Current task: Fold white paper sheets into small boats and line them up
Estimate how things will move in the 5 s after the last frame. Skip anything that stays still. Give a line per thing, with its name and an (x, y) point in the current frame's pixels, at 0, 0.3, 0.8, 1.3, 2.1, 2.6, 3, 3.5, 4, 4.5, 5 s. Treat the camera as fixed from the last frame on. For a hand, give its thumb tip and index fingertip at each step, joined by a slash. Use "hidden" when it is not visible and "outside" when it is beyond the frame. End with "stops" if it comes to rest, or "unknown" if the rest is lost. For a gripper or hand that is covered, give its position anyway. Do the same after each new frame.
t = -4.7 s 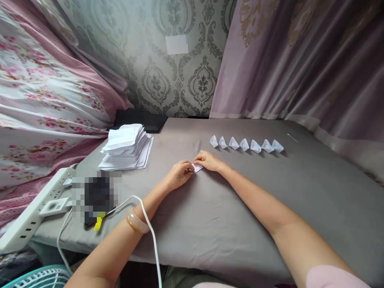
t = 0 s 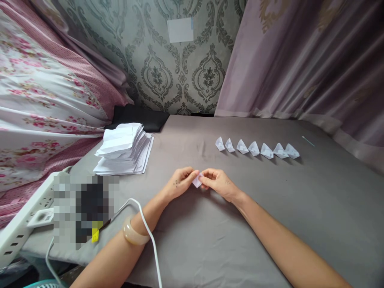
small white folded paper boat: (197, 180) (201, 169) (201, 174) stops
left hand: (200, 173)/(195, 182) (201, 173)/(199, 172) (199, 176)/(198, 178) (197, 177)/(198, 180) (197, 176)/(195, 179) (197, 176)/(196, 176) (198, 178)/(197, 178) (201, 172)/(199, 180) (200, 172)/(195, 181) (201, 176)/(200, 180) (202, 179)/(198, 182)
right hand: (198, 177)/(199, 179) (203, 171)/(202, 170) (201, 174)/(200, 178) (206, 176)/(203, 178) (206, 175)/(208, 180) (206, 175)/(207, 177) (206, 176)/(205, 176) (203, 174)/(206, 175) (202, 173)/(203, 182) (202, 178)/(205, 183) (203, 177)/(205, 180)

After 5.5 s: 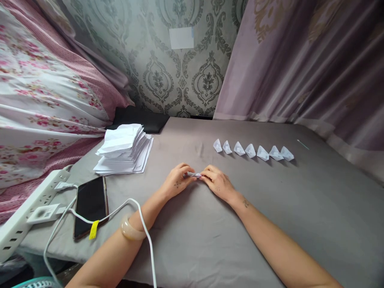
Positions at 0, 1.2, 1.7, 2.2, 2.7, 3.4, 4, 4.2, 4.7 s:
left hand: (196, 178)/(196, 175) (196, 175)/(198, 177) (187, 174)/(190, 173) (185, 176)/(193, 176) (193, 176)/(195, 177) (191, 177)/(198, 174) (195, 175)/(197, 177) (194, 175)/(198, 177) (193, 171)/(197, 167)
right hand: (202, 176)/(199, 177) (201, 177)/(197, 176) (205, 176)/(200, 176) (209, 177)/(200, 175) (204, 175)/(199, 176) (211, 177)/(202, 176) (206, 175)/(203, 174) (204, 175)/(201, 175) (203, 174)/(200, 176)

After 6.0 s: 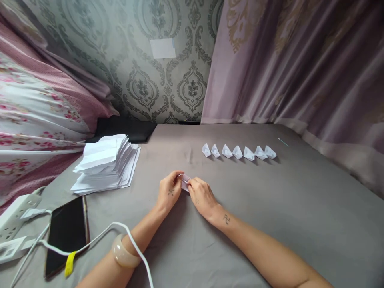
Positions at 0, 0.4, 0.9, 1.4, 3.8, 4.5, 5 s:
small white folded paper boat: (185, 182) (185, 184) (180, 179) (180, 179) (195, 149) stops
white paper sheet: (101, 153) (101, 153) (101, 153) (101, 153) (94, 150) (94, 136) (179, 175)
left hand: (182, 177)/(185, 175) (181, 182)/(186, 176) (173, 177)/(178, 173) (176, 182)/(180, 175) unknown
right hand: (192, 185)/(188, 188) (191, 186)/(187, 189) (183, 191)/(181, 191) (184, 189)/(183, 192) (116, 162)/(94, 153) (114, 132)/(109, 128) (191, 163)/(188, 161)

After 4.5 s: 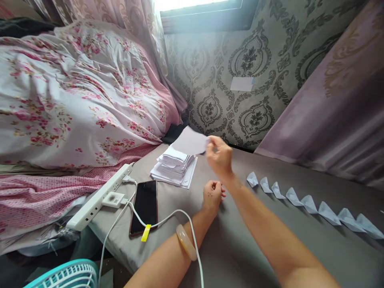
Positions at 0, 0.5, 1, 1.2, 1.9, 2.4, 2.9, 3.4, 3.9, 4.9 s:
white paper sheet: (190, 142) (251, 203) (250, 207) (246, 210) (244, 202) (244, 203) (248, 206) (245, 209) (248, 209) (244, 203)
left hand: (223, 181)/(222, 187) (238, 187)/(241, 196) (235, 203)/(241, 206) (230, 213)/(237, 214) (232, 202)/(228, 209) (237, 209)/(241, 209) (244, 213)/(245, 203) (236, 206)/(233, 194) (235, 216)/(245, 214) (238, 214)/(237, 216)
right hand: (211, 145)/(205, 140) (268, 196)/(260, 191) (269, 221)/(254, 212) (262, 226)/(250, 220) (255, 207)/(259, 218) (253, 210)/(260, 221) (253, 219)/(240, 206) (254, 212)/(250, 212) (255, 210)/(255, 213) (254, 228)/(253, 212)

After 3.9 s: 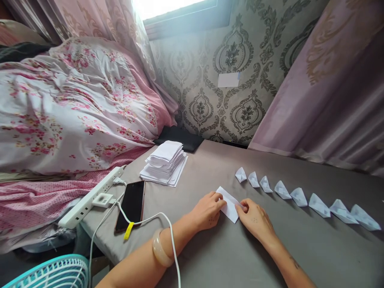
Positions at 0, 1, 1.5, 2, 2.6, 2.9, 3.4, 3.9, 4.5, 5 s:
white paper sheet: (229, 204) (224, 199) (225, 200) (224, 199) (226, 200) (223, 198) (224, 199) (224, 199) (225, 197) (220, 205)
left hand: (216, 212)/(227, 209) (219, 209)/(219, 211) (219, 207)/(218, 210) (217, 200)/(214, 206) (220, 204)/(221, 205) (220, 220)/(223, 208) (212, 221)/(214, 220) (219, 203)/(216, 203) (221, 205)/(223, 207) (209, 207)/(216, 208)
right hand: (238, 205)/(240, 208) (233, 222)/(235, 207) (235, 209)/(232, 208) (232, 201)/(236, 208) (232, 202)/(229, 201) (228, 213)/(220, 202) (227, 216)/(224, 204) (232, 209)/(230, 208) (235, 206)/(226, 198) (229, 215)/(223, 213)

